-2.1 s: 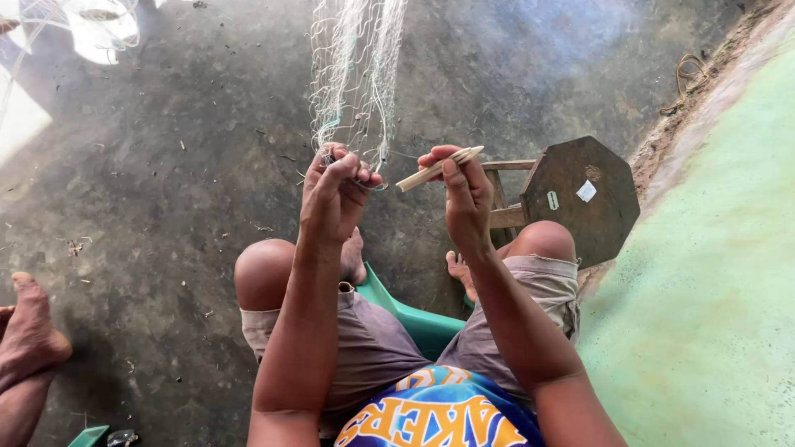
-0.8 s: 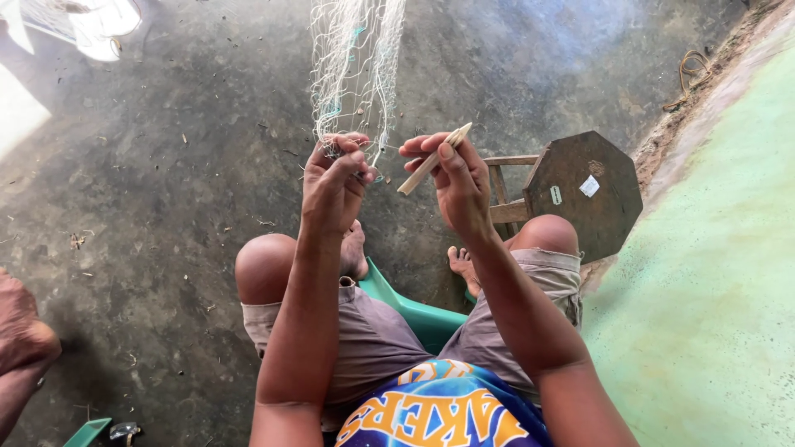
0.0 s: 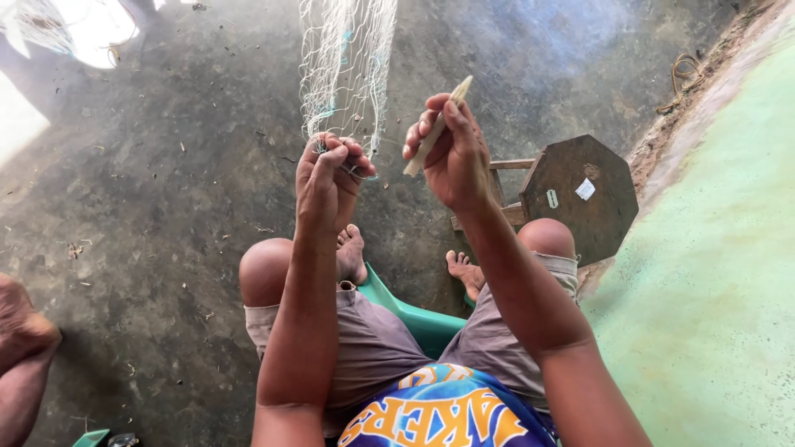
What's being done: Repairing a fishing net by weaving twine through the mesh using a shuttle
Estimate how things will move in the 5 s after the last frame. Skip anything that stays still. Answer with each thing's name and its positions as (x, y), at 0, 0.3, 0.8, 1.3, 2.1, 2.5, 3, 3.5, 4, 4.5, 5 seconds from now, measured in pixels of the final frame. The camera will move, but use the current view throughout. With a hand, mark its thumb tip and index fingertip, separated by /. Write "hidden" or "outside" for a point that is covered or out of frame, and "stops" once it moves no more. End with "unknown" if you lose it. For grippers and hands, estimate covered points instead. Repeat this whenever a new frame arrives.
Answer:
white mesh fishing net: (344, 77) (349, 65) (361, 76) (362, 64) (373, 76) (371, 78) (367, 79) (368, 79) (373, 79) (377, 78) (378, 74)
pale wooden netting shuttle: (437, 127) (413, 117) (420, 150) (426, 134) (431, 152) (420, 169) (418, 176) (418, 180) (434, 195) (472, 196) (487, 167)
left hand: (341, 147)/(337, 147) (349, 140)/(343, 140) (376, 160)/(357, 151) (375, 141)/(357, 139) (389, 157)/(368, 151) (390, 163)/(368, 153) (390, 159)/(366, 153) (393, 163)/(368, 155) (398, 167)/(371, 158) stops
right hand: (449, 105)/(431, 106) (376, 135)/(380, 118) (387, 164)/(388, 159) (396, 146)/(399, 144) (401, 163)/(405, 161) (398, 171)/(392, 168) (395, 170)/(399, 153) (397, 166)/(395, 165) (412, 189)/(414, 175) (447, 189)/(446, 190) (465, 156)/(461, 160)

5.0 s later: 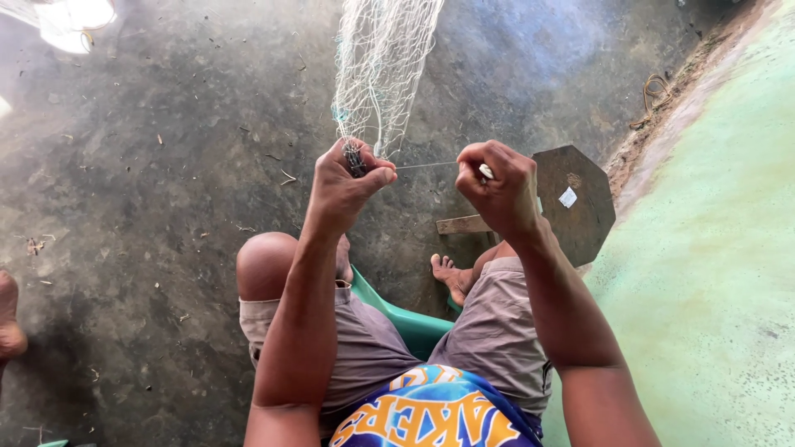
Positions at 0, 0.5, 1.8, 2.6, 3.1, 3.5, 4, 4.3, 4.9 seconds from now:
white mesh fishing net: (380, 77) (376, 68) (344, 35) (334, 13) (324, 17) (346, 8) (357, 6) outside (355, 13)
pale wooden netting shuttle: (486, 173) (489, 160) (472, 202) (459, 193) (419, 166) (381, 142) (374, 126) (393, 112) (482, 167)
left hand: (395, 171)/(375, 163) (393, 162)/(371, 155) (333, 125)/(341, 130) (339, 120)/(338, 116) (324, 122)/(325, 120) (344, 126)/(347, 122) (352, 128)/(355, 123) (365, 126)/(363, 125) (359, 125)/(357, 118)
right hand: (464, 161)/(460, 165) (460, 149)/(456, 151) (475, 200)/(460, 180) (455, 191)/(446, 171) (417, 162)/(399, 159) (378, 147)/(386, 138) (369, 129)/(376, 120) (371, 118)/(408, 87) (509, 160)/(493, 153)

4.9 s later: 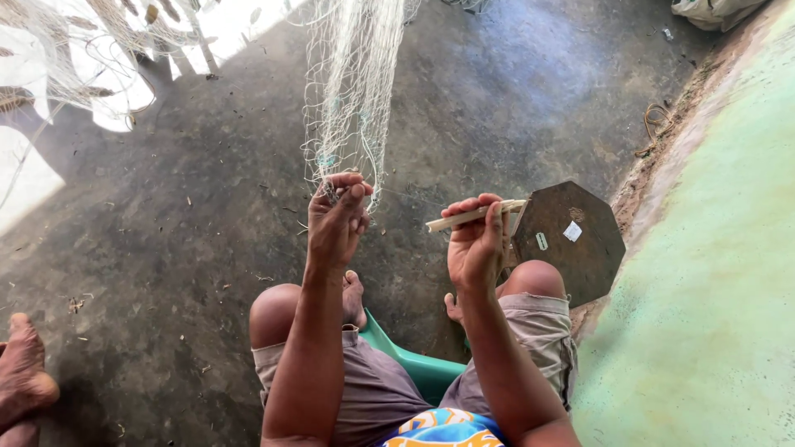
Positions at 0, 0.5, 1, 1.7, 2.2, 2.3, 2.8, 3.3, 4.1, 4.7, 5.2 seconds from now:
white mesh fishing net: (350, 94) (362, 98) (360, 99) (367, 93) (373, 91) (362, 90) (361, 100) (356, 117) (361, 123) (355, 123) (353, 118)
pale wooden netting shuttle: (475, 215) (384, 288) (396, 192) (392, 200) (390, 193) (412, 196) (430, 248) (400, 295) (427, 298) (452, 277) (479, 240)
left hand: (359, 186)/(357, 179) (381, 204)/(369, 187) (375, 198)/(366, 186) (382, 197)/(370, 184) (387, 197)/(376, 186) (381, 192)/(371, 182) (363, 181)/(368, 178) (328, 188)/(359, 195) (378, 215)/(364, 200) (354, 203)/(356, 195) (375, 205)/(358, 193)
right hand: (499, 207)/(484, 202) (377, 283)/(363, 274) (395, 197)/(395, 182) (387, 213)/(397, 184) (381, 195)/(381, 177) (411, 199)/(402, 183) (429, 257)/(417, 240) (392, 301)/(382, 289) (419, 302)/(407, 299) (443, 284)/(429, 280) (497, 235)/(474, 235)

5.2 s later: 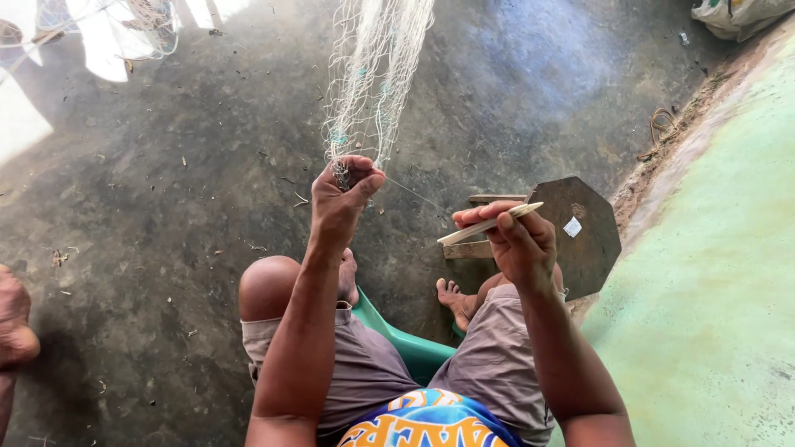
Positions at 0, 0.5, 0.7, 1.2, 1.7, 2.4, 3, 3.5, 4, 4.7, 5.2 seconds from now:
white mesh fishing net: (370, 84) (366, 79) (362, 74) (366, 64) (379, 51) (390, 69) (394, 69) (403, 55) (397, 69) (401, 66) (409, 64)
pale wooden netting shuttle: (489, 223) (475, 228) (472, 235) (478, 144) (272, 106) (416, 161) (411, 163) (422, 154) (441, 170) (419, 164) (411, 162)
left hand: (384, 178)/(368, 164) (368, 162)/(362, 151) (375, 166)/(360, 150) (378, 165)/(364, 150) (385, 170)/(371, 167) (404, 160)/(382, 149) (404, 165)/(384, 155) (408, 162)/(386, 155) (407, 162)/(383, 154) (407, 166)/(383, 159) (414, 170)/(388, 160)
right hand: (508, 219)/(484, 218) (473, 227)/(458, 221) (467, 233)/(456, 227) (479, 122)/(456, 118) (281, 122)/(281, 136) (422, 170)/(429, 160) (415, 165)/(417, 159) (409, 161)/(422, 141) (441, 175)/(438, 156) (417, 168)/(414, 152) (419, 170)/(430, 137)

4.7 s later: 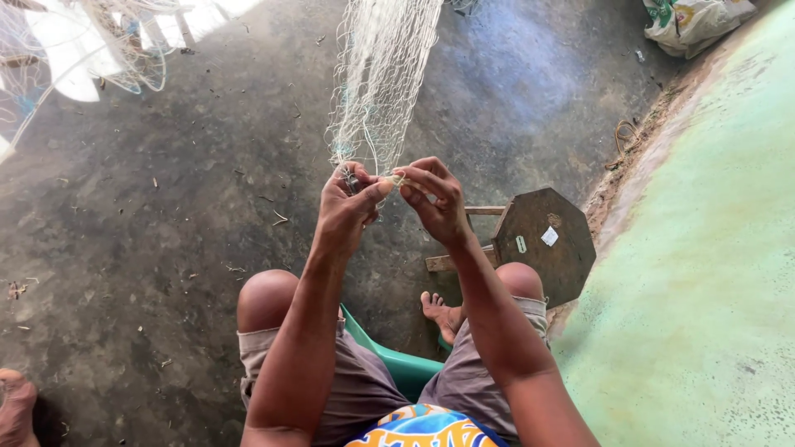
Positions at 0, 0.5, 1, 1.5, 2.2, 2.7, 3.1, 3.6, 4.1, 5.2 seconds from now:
white mesh fishing net: (379, 87) (386, 85) (371, 87) (368, 93) (356, 101) (353, 90) (360, 96) (487, 140) (565, 171) (523, 135)
pale wooden netting shuttle: (400, 181) (392, 179) (433, 227) (420, 258) (411, 299) (420, 263) (431, 262) (456, 273) (483, 284) (505, 262)
left hand: (388, 184)/(363, 177) (395, 187)/(369, 178) (387, 177)/(362, 174) (381, 178)/(357, 176) (377, 179)/(355, 173) (366, 170)/(350, 166) (377, 179)/(376, 179) (504, 248)/(501, 241) (561, 276)/(557, 265) (480, 194)/(477, 198)
right hand: (398, 185)/(394, 170) (400, 188)/(409, 155) (435, 240)/(425, 215) (414, 264)/(405, 248) (398, 302)/(387, 294) (413, 259)/(400, 261) (419, 254)/(418, 241) (433, 263)/(441, 222) (464, 301)/(470, 243) (510, 265)/(487, 255)

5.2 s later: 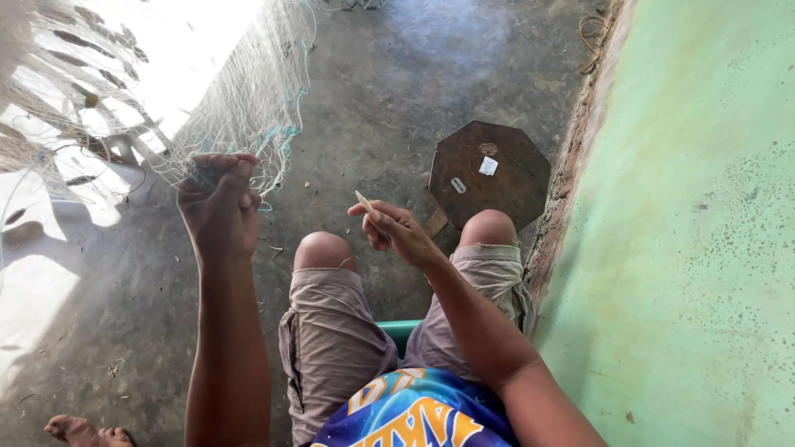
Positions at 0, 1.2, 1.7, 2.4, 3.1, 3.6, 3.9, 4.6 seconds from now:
white mesh fishing net: (246, 99) (233, 127) (220, 140) (216, 145) (212, 149) (233, 119) (240, 112) (184, 119)
pale wooden netting shuttle: (371, 210) (358, 227) (361, 227) (352, 233) (389, 205) (474, 170) (462, 155) (449, 123)
left hand: (247, 162)/(235, 166) (238, 173)/(226, 179) (229, 195)/(217, 201) (225, 189)/(214, 195) (206, 202)/(195, 207) (245, 190)/(236, 191) (259, 187)/(251, 181) (235, 198)/(229, 193)
right hand: (373, 210)/(355, 210) (355, 228)/(359, 220) (359, 230)/(363, 221) (351, 237)/(347, 225) (386, 195)/(366, 197) (480, 169)/(454, 159) (466, 151)/(436, 154) (466, 107)/(430, 116)

